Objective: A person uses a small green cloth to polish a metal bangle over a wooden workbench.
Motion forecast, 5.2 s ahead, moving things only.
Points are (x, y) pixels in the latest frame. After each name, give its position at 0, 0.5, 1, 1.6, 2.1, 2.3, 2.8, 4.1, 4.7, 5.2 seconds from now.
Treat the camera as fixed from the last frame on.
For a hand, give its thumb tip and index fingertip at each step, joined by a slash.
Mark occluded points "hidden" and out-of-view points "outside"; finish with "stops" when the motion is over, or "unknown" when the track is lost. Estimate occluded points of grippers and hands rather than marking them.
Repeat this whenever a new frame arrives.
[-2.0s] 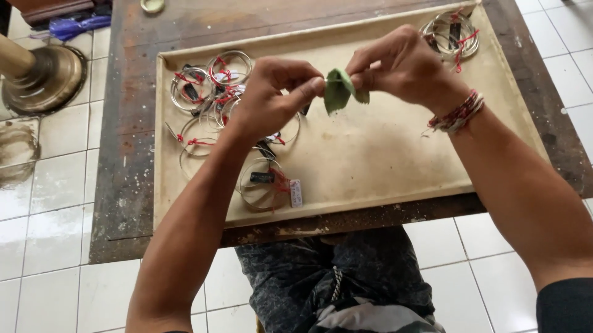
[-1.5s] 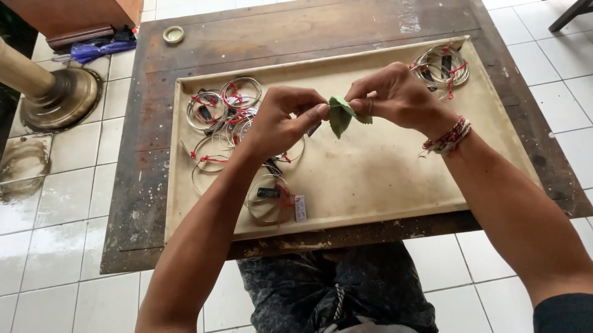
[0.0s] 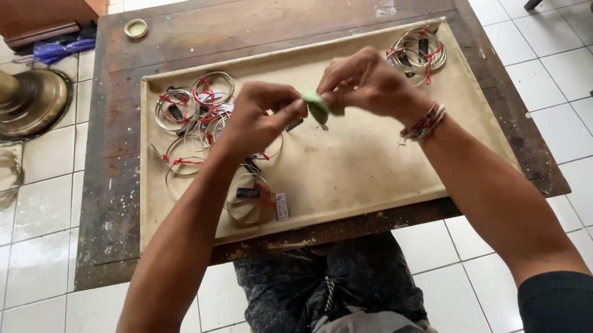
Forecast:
small green polishing cloth: (319, 107) (319, 107) (324, 98) (319, 103) (323, 105) (323, 107) (325, 95) (330, 102) (321, 111) (325, 100)
left hand: (310, 105)/(304, 117) (307, 106)/(302, 120) (300, 95)/(305, 106) (300, 95)/(305, 105) (311, 103)/(312, 110) (303, 105)/(308, 113) (298, 101)/(305, 108) (304, 106)/(308, 117) (294, 114)/(310, 118) (306, 105)/(311, 112)
right hand: (322, 104)/(319, 101) (321, 107)/(318, 105) (343, 95)/(331, 89) (336, 105)/(324, 100) (327, 105)/(319, 104) (321, 107)/(317, 102) (324, 90)/(322, 87) (324, 97)/(323, 88) (319, 107)/(316, 99) (326, 99)/(323, 90)

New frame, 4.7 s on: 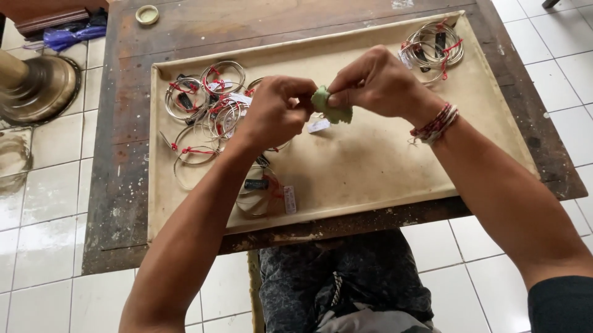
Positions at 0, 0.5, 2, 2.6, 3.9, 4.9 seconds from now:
small green polishing cloth: (332, 105) (336, 93) (337, 80) (332, 88) (333, 82) (328, 93)
silver bangle with tag: (316, 106) (321, 96) (322, 87) (322, 92) (321, 92) (316, 95)
left hand: (304, 107)/(321, 111) (317, 97)/(322, 105) (317, 80)/(323, 103) (313, 89)/(311, 111) (318, 80)/(318, 105) (308, 89)/(309, 98)
right hand: (330, 100)/(328, 92) (338, 93)/(335, 83) (330, 69)/(333, 70) (324, 75)/(327, 76) (333, 71)/(327, 68) (321, 87)/(326, 84)

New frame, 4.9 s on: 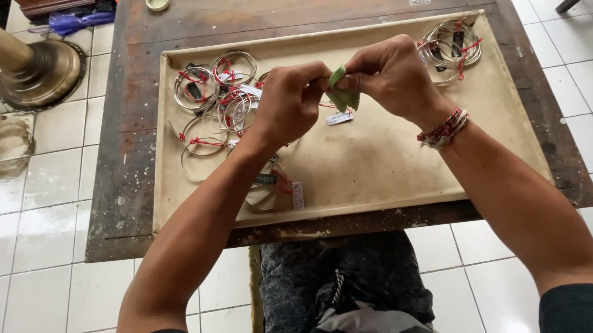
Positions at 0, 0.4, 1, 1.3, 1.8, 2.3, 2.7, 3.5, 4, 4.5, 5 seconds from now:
small green polishing cloth: (342, 90) (348, 85) (347, 97) (350, 84) (355, 81) (347, 67) (348, 56) (340, 78) (351, 90) (343, 80) (344, 74)
silver bangle with tag: (330, 91) (336, 83) (338, 93) (339, 77) (337, 79) (333, 78) (342, 68) (335, 88) (335, 83) (329, 69) (330, 69)
left hand: (321, 85)/(322, 94) (328, 83)/(331, 91) (325, 89)/(341, 91) (317, 79)/(328, 86) (319, 70)/(334, 69) (327, 75)/(334, 85) (339, 80)/(349, 95) (329, 83)/(330, 102) (326, 77)/(335, 90) (313, 59)/(325, 73) (314, 59)/(327, 74)
right hand: (335, 83)/(340, 80) (347, 77)/(351, 77) (346, 86)/(349, 87) (366, 79)/(357, 78) (365, 73)/(360, 74) (349, 61)/(347, 63) (351, 48)/(351, 52) (339, 66)/(334, 69) (353, 81)/(354, 83) (357, 66)/(346, 59) (358, 64)/(348, 56)

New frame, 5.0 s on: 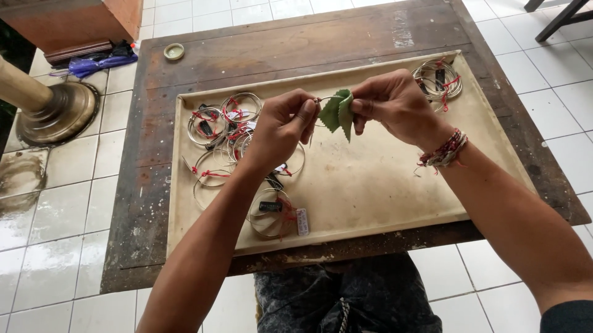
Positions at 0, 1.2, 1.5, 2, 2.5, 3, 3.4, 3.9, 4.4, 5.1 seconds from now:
small green polishing cloth: (339, 113) (342, 124) (341, 114) (343, 107) (338, 110) (341, 128) (342, 108) (339, 108) (338, 110) (342, 118)
silver bangle with tag: (326, 110) (330, 125) (328, 115) (327, 108) (326, 111) (326, 122) (327, 108) (327, 108) (328, 111) (328, 118)
left hand: (312, 102)/(324, 114) (325, 117)/(333, 128) (322, 113)/(330, 126) (315, 105)/(326, 118) (315, 104)/(323, 121) (326, 118)/(331, 132) (315, 105)/(324, 119) (315, 105)/(323, 121) (315, 106)/(322, 125) (320, 111)/(327, 125)
right hand: (351, 104)/(342, 97) (333, 113)/(334, 118) (338, 105)/(340, 108) (347, 99)/(345, 95) (345, 101)/(342, 94) (331, 114)/(332, 114) (347, 98)/(342, 96) (346, 99)/(342, 97) (345, 100)/(340, 94) (340, 104)/(339, 107)

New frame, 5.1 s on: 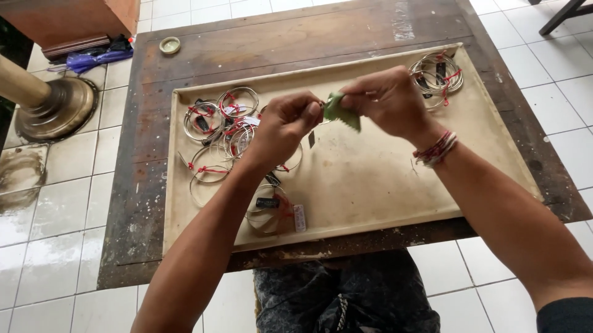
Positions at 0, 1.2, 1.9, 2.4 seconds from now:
small green polishing cloth: (340, 110) (332, 112) (336, 97) (336, 97)
left hand: (318, 104)/(325, 118) (319, 112)/(325, 121) (310, 99)/(319, 112) (307, 94)/(316, 113)
right hand: (338, 97)/(337, 99) (331, 106)/(330, 104) (344, 92)/(343, 86) (339, 95)/(340, 89)

